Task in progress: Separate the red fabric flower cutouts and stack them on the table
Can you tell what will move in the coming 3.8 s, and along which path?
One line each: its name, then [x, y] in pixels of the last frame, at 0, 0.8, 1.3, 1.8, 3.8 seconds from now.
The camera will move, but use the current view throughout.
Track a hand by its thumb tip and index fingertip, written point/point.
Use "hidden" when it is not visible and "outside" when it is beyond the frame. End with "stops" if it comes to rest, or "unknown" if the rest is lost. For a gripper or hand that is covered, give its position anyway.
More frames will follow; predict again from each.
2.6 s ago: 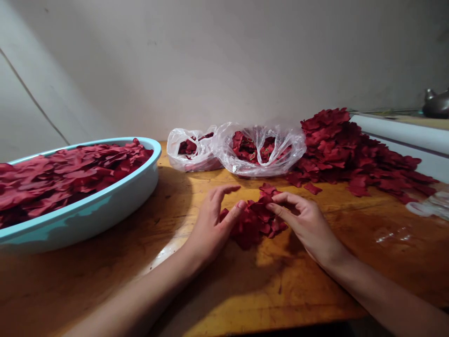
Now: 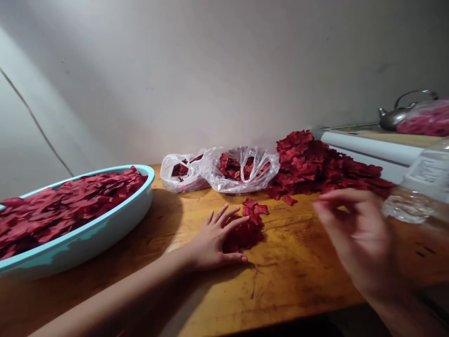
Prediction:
bunch of red fabric flower cutouts: [247, 229] [251, 224] [249, 219] [240, 210] hidden
left hand: [246, 265]/[249, 219] [259, 241]/[253, 202] [248, 223]/[250, 217] [241, 214]/[244, 220] [338, 162]/[335, 147]
right hand: [316, 203]/[319, 196] [243, 217]/[240, 217] [253, 202]/[252, 199] [264, 247]/[260, 242] unknown

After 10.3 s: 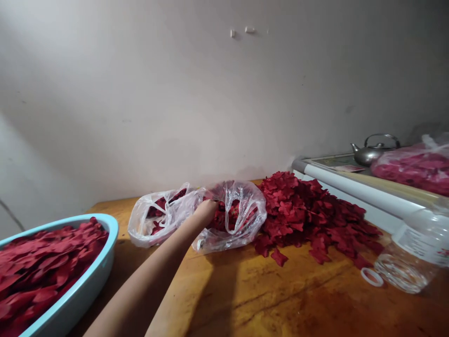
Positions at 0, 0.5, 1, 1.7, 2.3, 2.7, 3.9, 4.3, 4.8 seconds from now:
small stack of red fabric flower cutouts: hidden hidden [219, 266] [207, 312] [210, 316] [214, 311] [210, 313] [215, 302] [208, 323]

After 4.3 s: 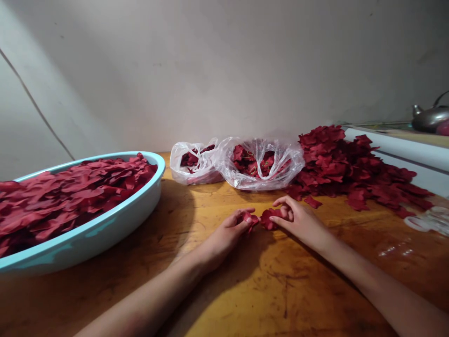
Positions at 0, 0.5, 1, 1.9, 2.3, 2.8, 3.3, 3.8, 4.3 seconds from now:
small stack of red fabric flower cutouts: [255, 221] [255, 228] [255, 221] [256, 228] [255, 220] [291, 256] [280, 266] [250, 227] [265, 246]
left hand: [256, 218]/[257, 211] [263, 223]/[259, 240] [261, 217]/[258, 224] [266, 221]/[253, 232] [258, 216]/[257, 213] [303, 257]/[304, 260] [300, 273]/[314, 278] [266, 239]/[270, 237] [272, 246]/[264, 250]
right hand: [271, 215]/[273, 208] [259, 226]/[260, 227] [260, 223]/[261, 224] [269, 215]/[269, 209] [316, 178]/[307, 183] unknown

